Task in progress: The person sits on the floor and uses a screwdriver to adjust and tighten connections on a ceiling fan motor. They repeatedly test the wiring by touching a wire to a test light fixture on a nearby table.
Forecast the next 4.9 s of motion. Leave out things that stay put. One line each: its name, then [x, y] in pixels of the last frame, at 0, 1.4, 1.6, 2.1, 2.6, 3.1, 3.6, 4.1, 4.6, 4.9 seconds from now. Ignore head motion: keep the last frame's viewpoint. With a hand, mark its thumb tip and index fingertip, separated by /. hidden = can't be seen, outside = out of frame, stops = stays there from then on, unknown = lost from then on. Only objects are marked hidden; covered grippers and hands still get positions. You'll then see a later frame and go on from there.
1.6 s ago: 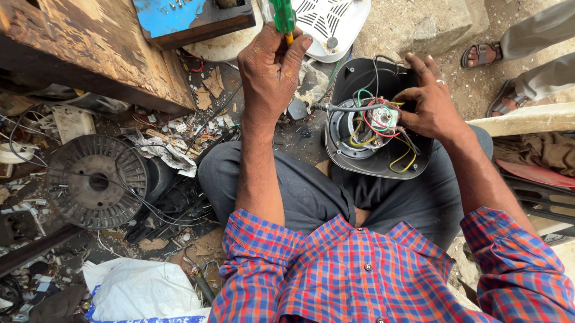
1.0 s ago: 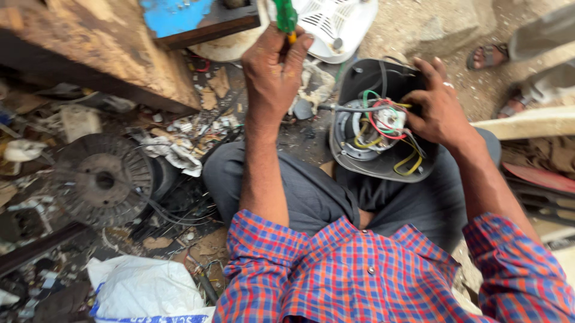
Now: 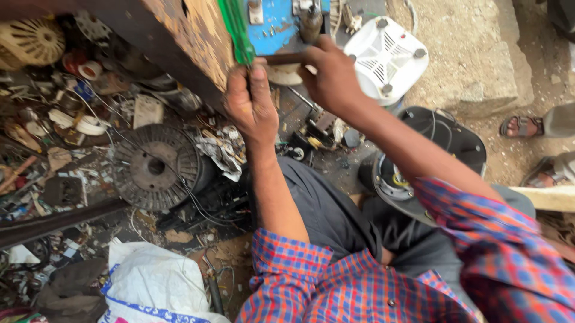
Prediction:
green-handled screwdriver with yellow shaft: [246, 59] hidden hidden [299, 118] stops
black appliance housing with motor: [429, 161] [429, 161] [430, 165] [442, 171] [442, 171] [435, 170] [436, 166] [423, 164] [422, 164] [427, 163]
grey power cord with red and green leads: [428, 153] [428, 153] [428, 153] [443, 149] [458, 145] [453, 144] [449, 145] [457, 144] [456, 139] [446, 132]
left hand: [258, 70]/[260, 65] [280, 102]/[276, 103] [298, 108]/[296, 106] [450, 151]/[435, 109] [446, 150]/[442, 140] [447, 149]/[452, 123] [463, 153]/[461, 140] [462, 147]/[460, 132] [461, 143]/[460, 134] [446, 137]/[449, 130]
right hand: [302, 69]/[301, 59] [466, 191]/[487, 171] [447, 188]/[477, 157] [430, 166]/[461, 155] [451, 172]/[469, 158] [449, 171]/[455, 154] [499, 178]/[501, 167] [465, 181]/[468, 173] [455, 193]/[457, 176] [463, 190]/[470, 184]

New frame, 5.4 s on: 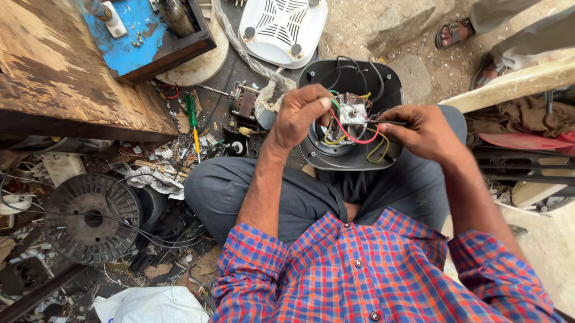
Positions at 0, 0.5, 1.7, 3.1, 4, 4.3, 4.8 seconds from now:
green-handled screwdriver with yellow shaft: [194, 126] [194, 126] [194, 126] [346, 58] [340, 83] [345, 85] [348, 88]
grey power cord with red and green leads: [330, 101] [322, 104] [319, 86] [404, 61] stops
left hand: [326, 101]/[334, 107] [320, 108]/[321, 92] [313, 85]/[315, 78] [361, 60]/[360, 43] [362, 80]/[365, 69] [366, 80]/[368, 68] [368, 83]/[371, 73]
right hand: [383, 130]/[381, 124] [378, 122]/[383, 106] [338, 88]/[336, 79] [366, 92]/[351, 83] [365, 98]/[348, 90] stops

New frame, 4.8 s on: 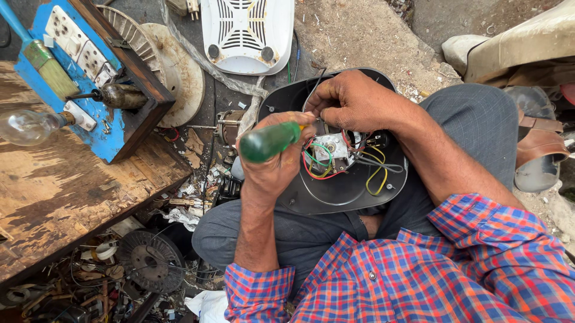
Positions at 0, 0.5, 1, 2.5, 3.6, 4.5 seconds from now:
green-handled screwdriver with yellow shaft: [296, 129] [309, 124] hidden [311, 124] [519, 219] [383, 241]
black appliance housing with motor: [332, 142] [328, 147] [344, 144] [333, 145] [337, 144] [328, 159]
grey power cord with red and green leads: [306, 149] hidden hidden [296, 139] [290, 166] [230, 194]
left hand: [309, 127]/[306, 118] [311, 123]/[312, 114] [323, 137]/[310, 118] [304, 129]/[295, 119] [301, 155]/[298, 143] [215, 142]/[245, 152]
right hand: [333, 117]/[310, 111] [334, 107]/[323, 80] [238, 121]/[286, 168] [275, 111]/[283, 117] outside/[548, 238] [337, 229]/[338, 208]

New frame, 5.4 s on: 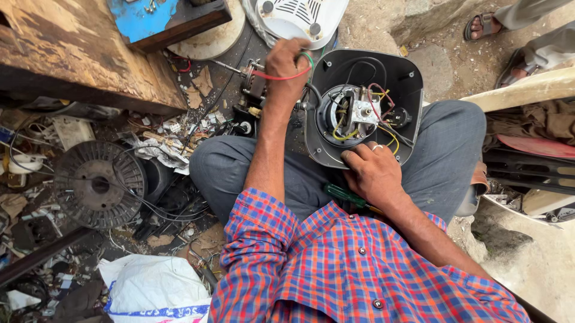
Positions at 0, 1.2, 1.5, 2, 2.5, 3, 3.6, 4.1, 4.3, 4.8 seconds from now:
green-handled screwdriver with yellow shaft: [365, 205] [410, 159] [338, 131] [331, 126] [333, 124] [334, 126] [344, 127] [341, 123] [340, 121] [336, 117]
black appliance housing with motor: [364, 109] [364, 101] [362, 100] [364, 97] [363, 100] [363, 98] [364, 102] stops
grey power cord with red and green leads: [308, 65] [317, 52] stops
left hand: [306, 55]/[308, 45] [330, 68]/[316, 51] [328, 69]/[314, 51] [328, 68]/[314, 49] [328, 70]/[314, 51] [324, 69]/[312, 51] [324, 69]/[313, 54] [326, 69]/[313, 53] [325, 69]/[313, 58] [326, 68]/[311, 53]
right hand: [346, 170]/[344, 158] [423, 166]/[456, 141] [347, 138]/[371, 120] [335, 128]/[345, 110] [336, 125]/[350, 107] [365, 123]/[351, 125] [345, 110]/[344, 129] [335, 109]/[336, 130] [327, 114]/[347, 106] [336, 86]/[343, 88]

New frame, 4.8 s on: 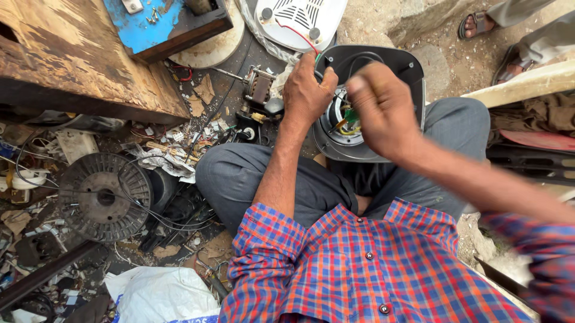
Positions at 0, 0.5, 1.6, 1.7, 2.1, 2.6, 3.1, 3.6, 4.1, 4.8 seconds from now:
green-handled screwdriver with yellow shaft: [349, 118] [341, 122] [355, 127] [354, 125] [354, 130] [367, 140] [415, 138] [409, 132] stops
right hand: [348, 87]/[354, 89] [335, 99]/[349, 101] [366, 141]/[370, 120] [364, 144]/[363, 117] [365, 147]/[360, 123] [386, 155]/[383, 139] [430, 150]/[437, 133] [422, 140]/[432, 126] [420, 138]/[432, 124] [416, 139]/[431, 126]

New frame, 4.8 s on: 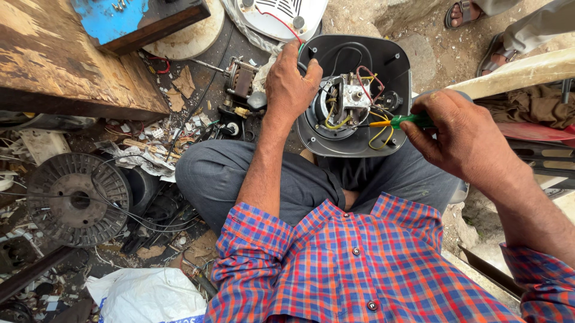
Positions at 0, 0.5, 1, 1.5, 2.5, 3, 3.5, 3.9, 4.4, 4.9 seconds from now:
right hand: [404, 131]/[419, 116] [405, 128]/[420, 112] [400, 128]/[417, 109] [436, 105]/[420, 116] [398, 122]/[415, 111] [395, 131]/[406, 114] [402, 137]/[407, 115] [399, 141]/[399, 119] [411, 141]/[411, 115] [407, 142]/[407, 114]

